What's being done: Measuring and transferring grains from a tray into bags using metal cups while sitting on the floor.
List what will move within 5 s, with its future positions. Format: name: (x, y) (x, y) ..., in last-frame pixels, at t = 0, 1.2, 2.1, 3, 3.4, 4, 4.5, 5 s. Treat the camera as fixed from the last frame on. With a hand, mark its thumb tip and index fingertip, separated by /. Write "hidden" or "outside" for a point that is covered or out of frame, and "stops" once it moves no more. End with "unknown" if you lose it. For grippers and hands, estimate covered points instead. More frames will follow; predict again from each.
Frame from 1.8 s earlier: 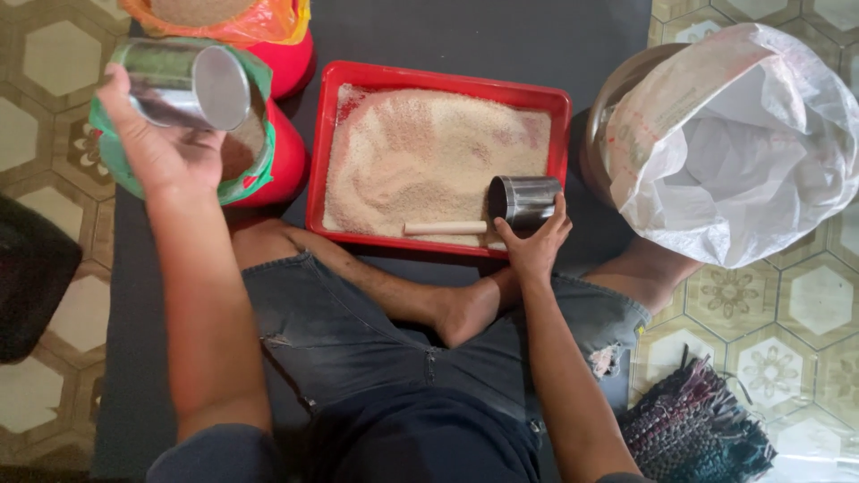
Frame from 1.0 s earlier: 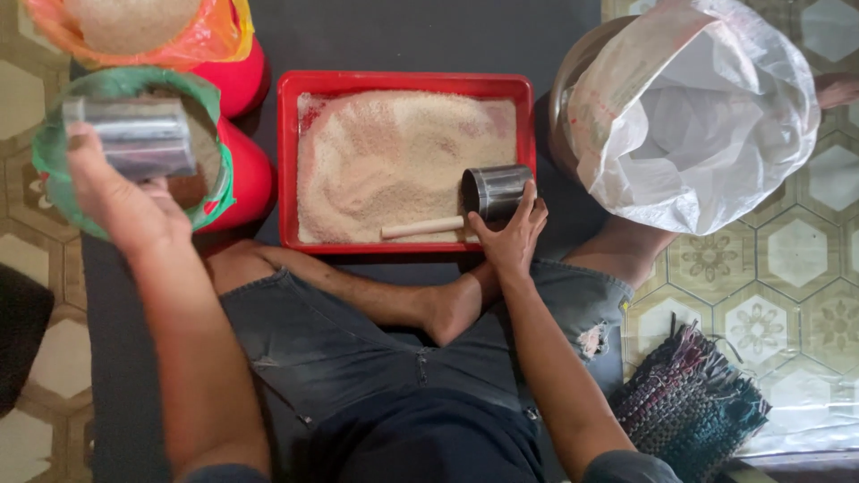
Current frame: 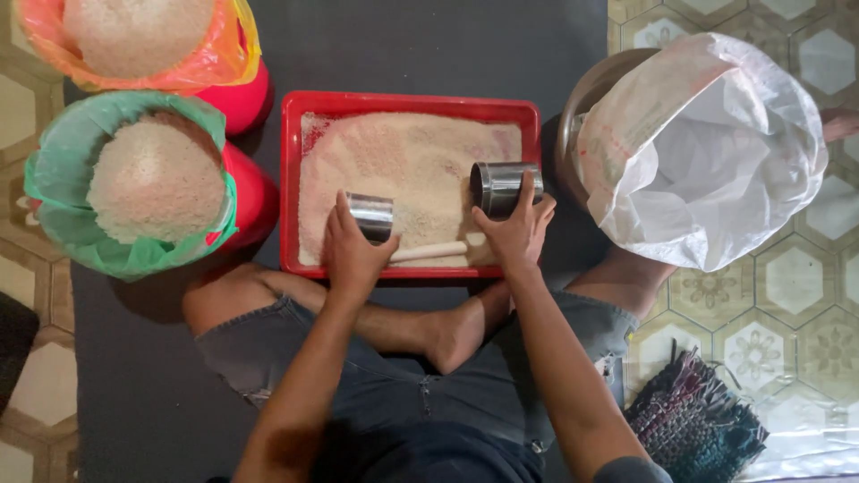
small shiny metal cup: (368, 217) (370, 209) (428, 159) (445, 168) stops
large dark metal cup: (506, 188) (449, 164) (507, 172) (515, 143) (507, 137) (496, 134) (488, 132) (501, 132)
left hand: (393, 237)/(339, 193) (396, 222)/(335, 196) (440, 183)/(434, 170) (428, 262)/(420, 243) (427, 262)/(418, 240) (421, 259)/(423, 243) stops
right hand: (471, 217)/(525, 173) (430, 206)/(465, 148) (505, 191)/(549, 171) (488, 177)/(558, 127) (477, 177)/(541, 119) (468, 178)/(523, 115) (469, 176)/(513, 112) (482, 181)/(522, 127)

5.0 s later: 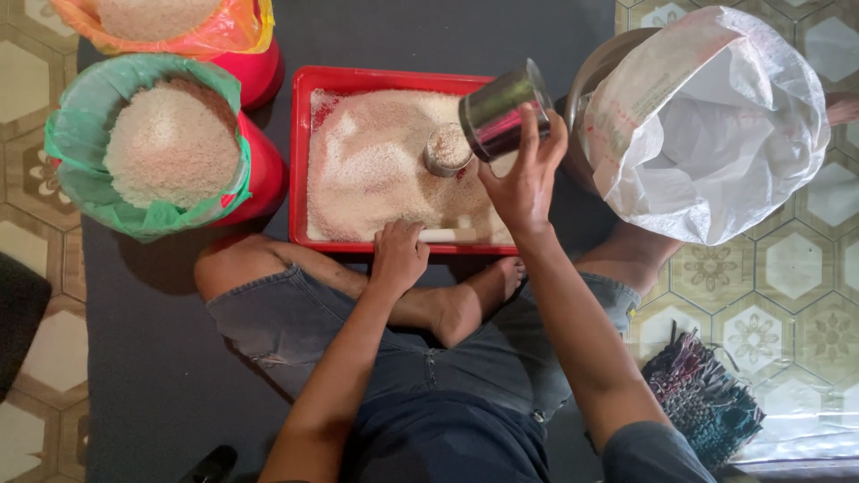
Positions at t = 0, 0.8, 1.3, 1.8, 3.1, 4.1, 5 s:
small shiny metal cup: (448, 149) (448, 149) (448, 149) (448, 149) (445, 145) (154, 113) (157, 106)
large dark metal cup: (505, 111) (528, 195) (527, 192) (526, 192) (506, 197) stops
white leveling tube: (424, 236) (421, 127) (453, 105) (458, 136) (426, 227) stops
left hand: (421, 242)/(423, 226) (412, 152)/(409, 134) (426, 125)/(430, 103) (427, 148)/(439, 131) (465, 163)/(426, 122) (98, 106)/(75, 98) (78, 103)/(117, 83)
right hand: (484, 162)/(526, 106) (496, 224)/(566, 194) (495, 222)/(564, 193) (494, 219)/(562, 190) (477, 227)/(537, 187) stops

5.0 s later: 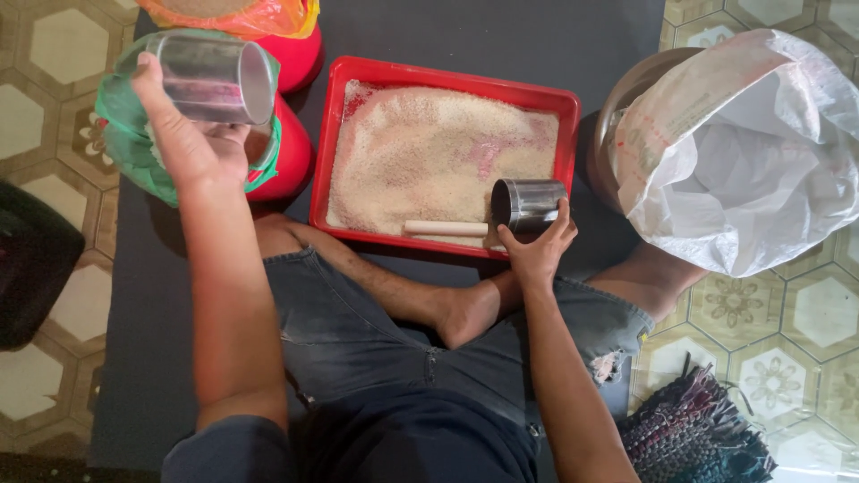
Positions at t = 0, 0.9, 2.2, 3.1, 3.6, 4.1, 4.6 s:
small shiny metal cup: (212, 81) (190, 98) (300, 123) (412, 182) (440, 164) (398, 154) (425, 163)
large dark metal cup: (529, 207) (531, 207) (533, 201) (501, 178) (522, 160) (518, 127) (480, 168)
left hand: (143, 70)/(180, 57) (112, 93)/(145, 74) (262, 118)/(271, 102) (431, 208)/(384, 168) (456, 175)/(417, 160) (420, 175)/(368, 136) (447, 175)/(392, 154)
right hand: (503, 230)/(563, 199) (504, 231)/(563, 200) (504, 227)/(569, 196) (472, 217)/(518, 173) (501, 182)/(558, 152) (489, 158)/(534, 112) (457, 189)/(501, 153)

